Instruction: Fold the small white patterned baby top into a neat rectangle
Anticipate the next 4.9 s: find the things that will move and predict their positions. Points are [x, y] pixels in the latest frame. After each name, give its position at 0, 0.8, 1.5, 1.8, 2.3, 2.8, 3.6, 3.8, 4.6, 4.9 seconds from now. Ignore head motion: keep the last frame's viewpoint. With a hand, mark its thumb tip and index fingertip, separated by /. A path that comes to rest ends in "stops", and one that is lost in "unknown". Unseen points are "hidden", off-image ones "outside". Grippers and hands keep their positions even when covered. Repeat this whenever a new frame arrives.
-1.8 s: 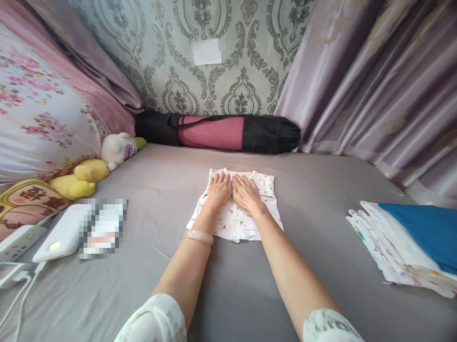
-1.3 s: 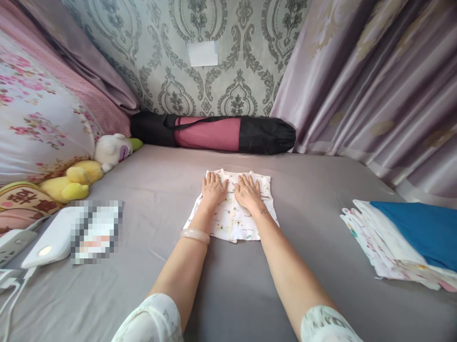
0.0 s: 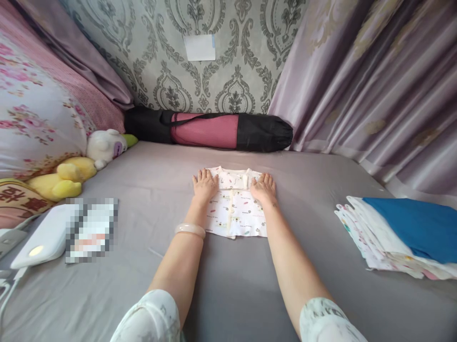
left hand: [216, 176]/[209, 171] [212, 171]/[212, 169] [193, 169]/[196, 166] [199, 166]/[202, 162] [217, 188]/[216, 179] [227, 209]/[227, 191] [210, 236]/[213, 221] unknown
right hand: [255, 179]/[265, 175] [232, 174]/[238, 167] [212, 176]/[218, 168] [220, 169]/[223, 162] [253, 188]/[253, 178] [243, 209]/[240, 194] [262, 238]/[254, 226] [275, 239]/[264, 236] [268, 231]/[259, 227] [268, 226]/[259, 223]

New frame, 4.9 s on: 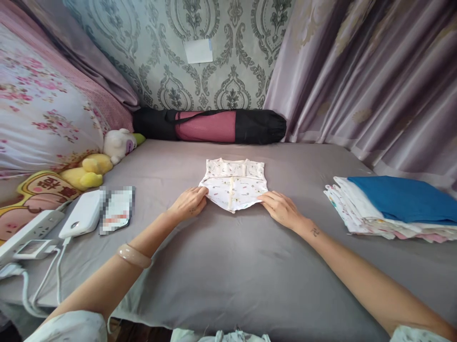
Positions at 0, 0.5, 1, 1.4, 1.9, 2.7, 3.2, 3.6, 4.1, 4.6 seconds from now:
small white patterned baby top: [233, 184] [235, 173] [236, 169] stops
left hand: [202, 197]/[207, 198] [214, 178]/[216, 174] [216, 162]/[219, 161] [214, 163]/[208, 161] [209, 164]/[209, 163] [230, 166]/[233, 158] [229, 167]/[233, 165] stops
right hand: [263, 202]/[256, 201] [263, 179]/[255, 175] [262, 168]/[253, 163] [260, 166]/[261, 164] [263, 167]/[263, 164] [243, 165]/[240, 165] [243, 168]/[242, 163] [240, 158]/[243, 159] [239, 160]/[234, 153] [234, 169]/[230, 168]

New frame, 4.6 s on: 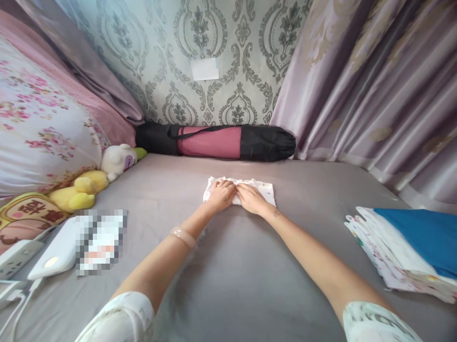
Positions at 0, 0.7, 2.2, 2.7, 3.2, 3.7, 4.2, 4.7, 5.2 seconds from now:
left hand: [234, 191]/[236, 188] [230, 195]/[228, 185] [216, 191]/[219, 184] [215, 191]/[217, 184] [210, 189]/[214, 181] [202, 185]/[204, 177] [202, 181]/[206, 177] [216, 187]/[217, 178] [224, 193]/[223, 185]
right hand: [238, 192]/[234, 190] [245, 196]/[246, 186] [242, 190]/[246, 180] [233, 189]/[238, 180] [224, 188]/[229, 179] [216, 188]/[222, 179] [204, 194]/[204, 181] [228, 186]/[229, 177] [236, 188]/[235, 178]

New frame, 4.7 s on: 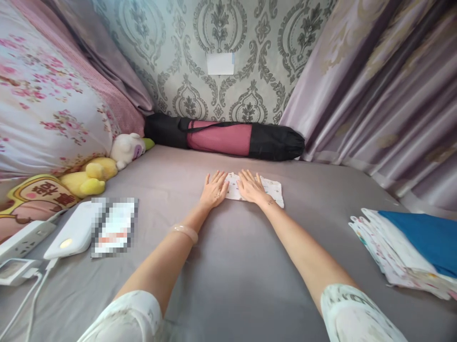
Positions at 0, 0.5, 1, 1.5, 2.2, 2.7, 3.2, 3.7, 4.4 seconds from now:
small white patterned baby top: [246, 189] [246, 189] [246, 189] [246, 189] [246, 189] [247, 189] [249, 187] [255, 192] [250, 219]
left hand: [226, 182]/[226, 173] [233, 188]/[232, 181] [246, 188]/[244, 180] [242, 186]/[239, 178] [231, 181]/[232, 176] [228, 181]/[225, 179] [226, 177]/[226, 174] [223, 184]/[224, 184] [206, 223]/[223, 215]
right hand: [237, 182]/[237, 173] [246, 184]/[244, 175] [250, 188]/[247, 180] [258, 189]/[258, 180] [265, 187]/[266, 181] [267, 188]/[268, 183] [271, 182]/[272, 179] [285, 193]/[280, 191] [294, 235]/[275, 227]

